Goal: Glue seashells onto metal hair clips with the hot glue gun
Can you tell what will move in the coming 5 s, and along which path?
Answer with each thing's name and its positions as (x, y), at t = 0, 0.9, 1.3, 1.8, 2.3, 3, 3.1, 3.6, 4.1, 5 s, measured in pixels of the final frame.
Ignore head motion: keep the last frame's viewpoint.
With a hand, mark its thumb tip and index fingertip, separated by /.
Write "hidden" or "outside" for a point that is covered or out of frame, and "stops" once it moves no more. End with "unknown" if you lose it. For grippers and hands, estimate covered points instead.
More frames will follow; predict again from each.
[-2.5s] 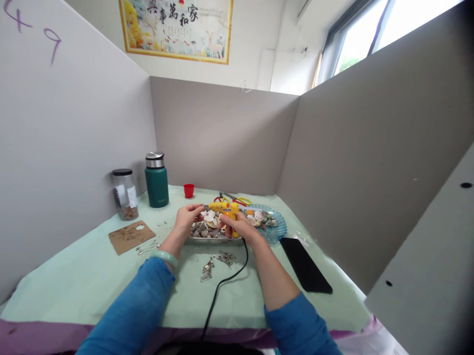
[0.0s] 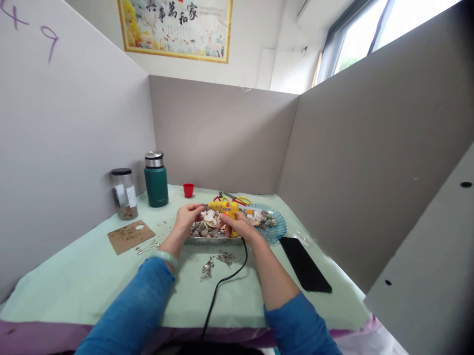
yellow hot glue gun: (230, 208) (230, 207) (229, 207) (231, 207) (229, 208) (223, 219) (218, 223) (212, 231) stops
right hand: (220, 216)/(218, 219) (221, 215)/(219, 219) (220, 216)/(218, 219) (221, 215)/(219, 220) (220, 216)/(218, 221) (216, 227)/(221, 224) (213, 233)/(219, 227) (221, 224)/(218, 221) (228, 218)/(224, 216) (218, 208)/(216, 212)

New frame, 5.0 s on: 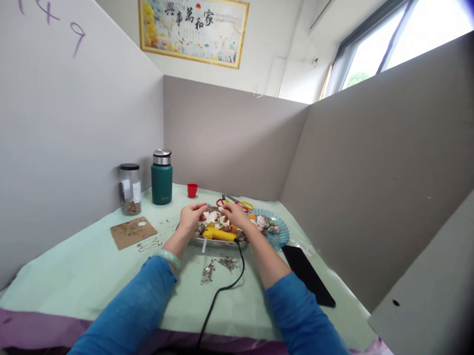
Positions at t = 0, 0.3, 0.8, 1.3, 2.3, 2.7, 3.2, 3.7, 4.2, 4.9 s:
metal hair clip: (207, 205) (209, 205) (212, 207) (212, 209) (212, 209) (215, 210) (218, 210) (220, 210) (217, 211) (220, 208)
left hand: (210, 206)/(208, 206) (212, 206)/(210, 205) (217, 208)/(215, 207) (217, 209)/(216, 208) stops
right hand: (221, 210)/(219, 214) (218, 209)/(216, 205) (217, 210)/(216, 205) (219, 210)/(216, 205) (218, 213)/(216, 210) (220, 209)/(220, 210) stops

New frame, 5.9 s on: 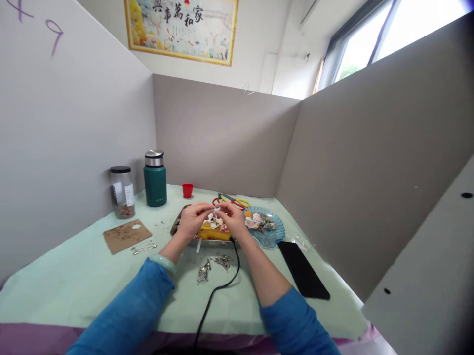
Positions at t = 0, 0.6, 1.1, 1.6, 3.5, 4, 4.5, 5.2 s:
yellow hot glue gun: (210, 234) (210, 234) (210, 234) (210, 234) (234, 202) (229, 203) stops
metal hair clip: (215, 207) (214, 208) (216, 209) (216, 209) (202, 202) stops
left hand: (212, 210)/(214, 209) (214, 211)/(214, 208) (213, 213)/(216, 212) (214, 213)/(217, 212) (204, 203)/(203, 204) stops
right hand: (216, 211)/(216, 207) (217, 212)/(216, 207) (220, 210)/(218, 211) (219, 210)/(219, 215) (225, 211)/(228, 215) (222, 213)/(218, 215) (224, 212)/(219, 218) (223, 213)/(219, 220)

